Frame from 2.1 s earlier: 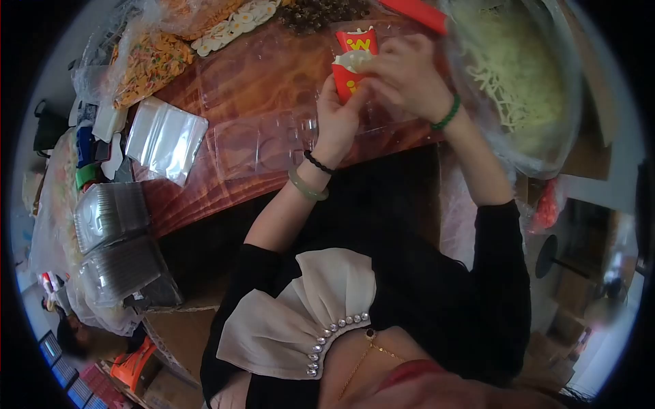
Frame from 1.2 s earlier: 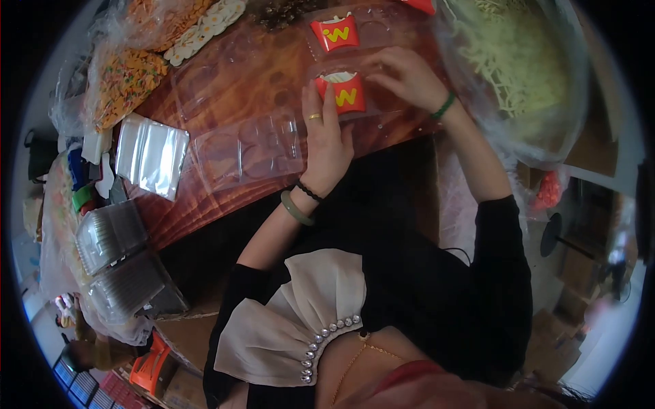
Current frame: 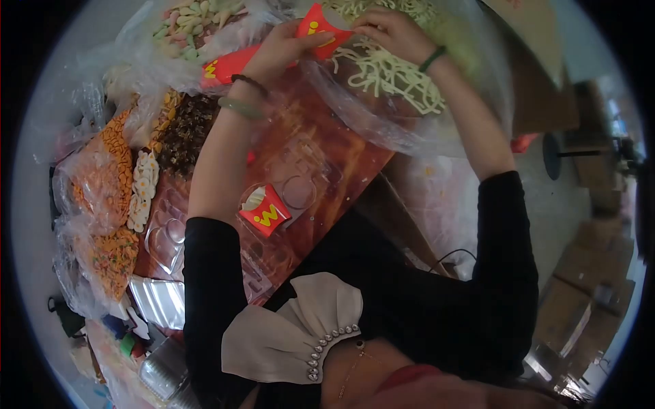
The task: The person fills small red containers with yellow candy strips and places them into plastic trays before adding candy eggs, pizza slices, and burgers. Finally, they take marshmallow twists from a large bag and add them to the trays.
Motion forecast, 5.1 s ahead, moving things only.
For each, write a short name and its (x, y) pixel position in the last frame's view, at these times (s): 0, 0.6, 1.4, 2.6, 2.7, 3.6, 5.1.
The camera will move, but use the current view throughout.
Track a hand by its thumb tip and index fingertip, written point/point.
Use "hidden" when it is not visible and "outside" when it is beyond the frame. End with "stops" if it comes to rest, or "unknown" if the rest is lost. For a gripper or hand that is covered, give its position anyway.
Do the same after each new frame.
red fry container: (322, 33) (360, 71) (375, 53) (371, 63) (371, 63) (361, 77) (166, 248)
bunch of yellow candy strips: hidden hidden (384, 41) (381, 37) (378, 41) (366, 55) hidden
left hand: (331, 36)/(320, 27) (366, 74)/(363, 66) (384, 61)/(380, 53) (373, 64)/(377, 54) (374, 66)/(377, 55) (370, 87)/(364, 62) (181, 251)/(143, 255)
right hand: (360, 36)/(358, 29) (395, 65)/(397, 46) (394, 52)/(387, 40) (410, 13)/(403, 13) (416, 12)/(410, 11) (390, 50)/(390, 39) (156, 250)/(155, 241)

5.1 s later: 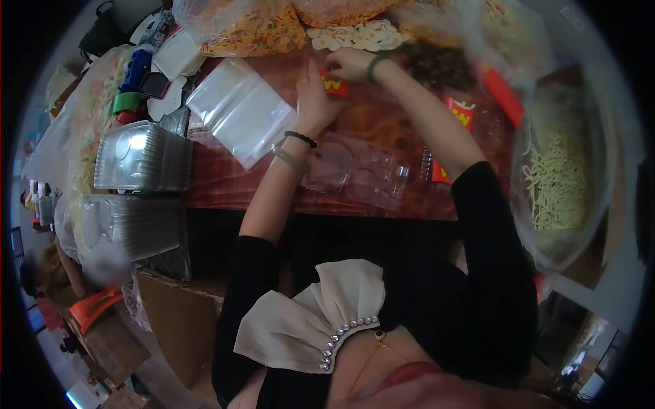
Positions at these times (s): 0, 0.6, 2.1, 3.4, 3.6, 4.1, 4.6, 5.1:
red fry container: hidden (514, 115) (535, 148) (543, 171) (542, 171) (543, 169) (541, 165) (544, 163)
left hand: (349, 103)/(313, 60) (503, 116)/(517, 91) (549, 162)/(548, 151) (552, 181)/(550, 173) (551, 182)/(549, 172) (553, 180)/(552, 171) (550, 178)/(552, 168) (554, 175)/(555, 165)
right hand: (324, 74)/(326, 69) (524, 128)/(524, 129) (552, 174)/(562, 175) (558, 178)/(562, 169) (557, 179)/(560, 170) (560, 173)/(563, 167) (559, 173)/(558, 168) (570, 175)/(571, 172)

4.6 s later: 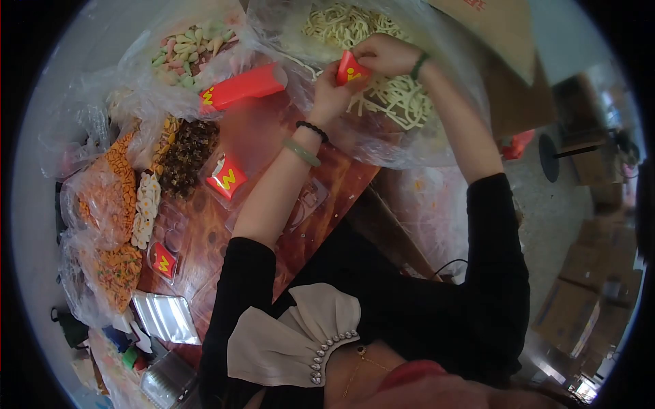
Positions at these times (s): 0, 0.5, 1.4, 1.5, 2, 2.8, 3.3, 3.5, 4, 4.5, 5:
red fry container: (352, 70) (345, 70) (331, 93) (330, 97) (297, 130) (201, 282) (214, 302) stops
bunch of yellow candy strips: (355, 51) (351, 52) (334, 76) (333, 74) (298, 110) (222, 246) (202, 296) stops
left hand: (361, 76)/(353, 64) (350, 77)/(343, 64) (340, 98)/(333, 80) (336, 105)/(330, 85) (300, 148)/(292, 122) (221, 307)/(172, 298) (238, 313)/(200, 321) (238, 313)/(201, 321) (141, 243)/(135, 240) (151, 223)/(144, 223) (122, 216)/(120, 218)
right hand: (360, 61)/(354, 56) (369, 44)/(371, 36) (343, 78)/(336, 71) (343, 59)/(335, 52) (315, 112)/(309, 103) (192, 295)/(189, 285) (201, 303)/(195, 299) (206, 298)/(201, 294) (148, 195)/(146, 188) (152, 209)/(150, 199) (126, 199)/(123, 192)

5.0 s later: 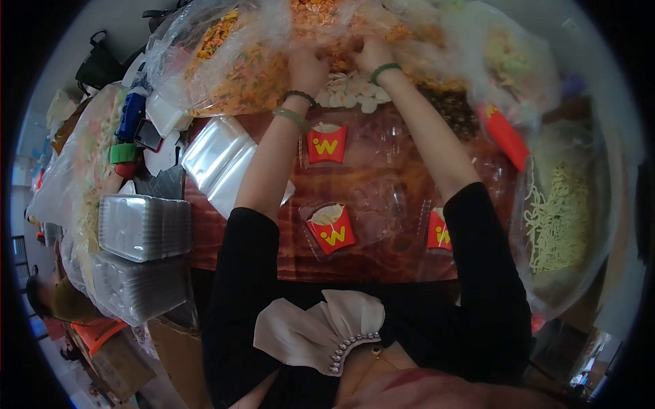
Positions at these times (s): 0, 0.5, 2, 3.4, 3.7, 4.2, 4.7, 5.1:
candy fried egg: hidden hidden hidden (353, 108) (366, 127) (358, 129) (355, 124) (355, 124)
candy fried egg: hidden hidden hidden hidden (343, 141) (345, 143) (346, 144) (364, 159)
left hand: (332, 58)/(324, 55) (328, 39)/(319, 37) (332, 75)/(329, 67) (345, 129)/(355, 123) (336, 145)/(349, 141) unknown
right hand: (346, 54)/(350, 47) (339, 41)/(346, 32) (338, 64)/(340, 56) (362, 107)/(358, 96) (375, 128)/(369, 118) (361, 127)/(360, 120) (355, 120)/(356, 113) (374, 164)/(370, 154)

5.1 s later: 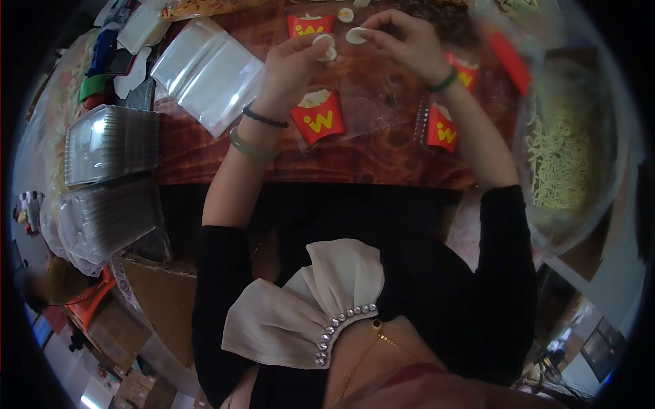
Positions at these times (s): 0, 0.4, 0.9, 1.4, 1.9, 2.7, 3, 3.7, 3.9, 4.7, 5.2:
candy fried egg: (356, 36) (348, 85) stops
candy fried egg: (323, 43) (317, 62) (458, 67) (478, 67) stops
candy fried egg: (329, 54) (320, 74) (401, 109) (434, 128) (475, 98) (472, 113) stops
handful of candy pizza slices: hidden hidden hidden hidden hidden hidden hidden hidden hidden outside (275, 50)
candy pizza slice: hidden hidden hidden hidden hidden hidden hidden hidden hidden outside (344, 26)
left hand: (323, 41)/(330, 40) (309, 62)/(324, 56) (406, 103)/(411, 93) (434, 120)/(438, 117) (478, 99)/(477, 91) (469, 150)/(485, 135) unknown
right hand: (369, 37)/(364, 28) (357, 86)/(352, 79) (465, 68)/(460, 63) (483, 66)/(483, 63) (492, 105)/(484, 96) (490, 106)/(490, 95) (468, 81)/(469, 61) (428, 62)/(421, 46) (434, 69)/(428, 55) outside (355, 34)/(354, 27)

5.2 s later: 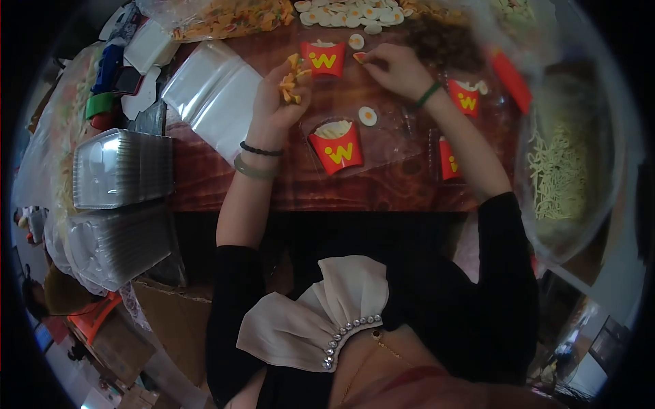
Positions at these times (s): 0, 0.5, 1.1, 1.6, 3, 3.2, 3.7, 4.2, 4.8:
handful of candy pizza slices: (293, 80) (305, 71) (311, 75) (301, 81) (312, 87) (308, 88) (309, 90) (319, 92) (325, 90)
candy pizza slice: (360, 57) hidden hidden (347, 62) (347, 62) (347, 62) (347, 62) hidden hidden
candy pizza slice: hidden hidden hidden hidden (323, 60) (351, 57) (353, 62) hidden hidden
left hand: (286, 63)/(300, 60) (296, 50)/(313, 48) (301, 53)/(317, 51) (293, 63)/(307, 57) (312, 62)/(323, 62) (307, 63)/(318, 63) (307, 65)/(317, 67) (320, 65)/(330, 66) (322, 63)/(337, 62)
right hand: (370, 64)/(369, 57) (333, 63)/(328, 58) (335, 68)/(333, 62) (368, 59)/(361, 56) (332, 57)/(326, 52) (362, 56)/(355, 49) (367, 67)/(358, 58) (345, 68)/(339, 62) (356, 67)/(355, 60)

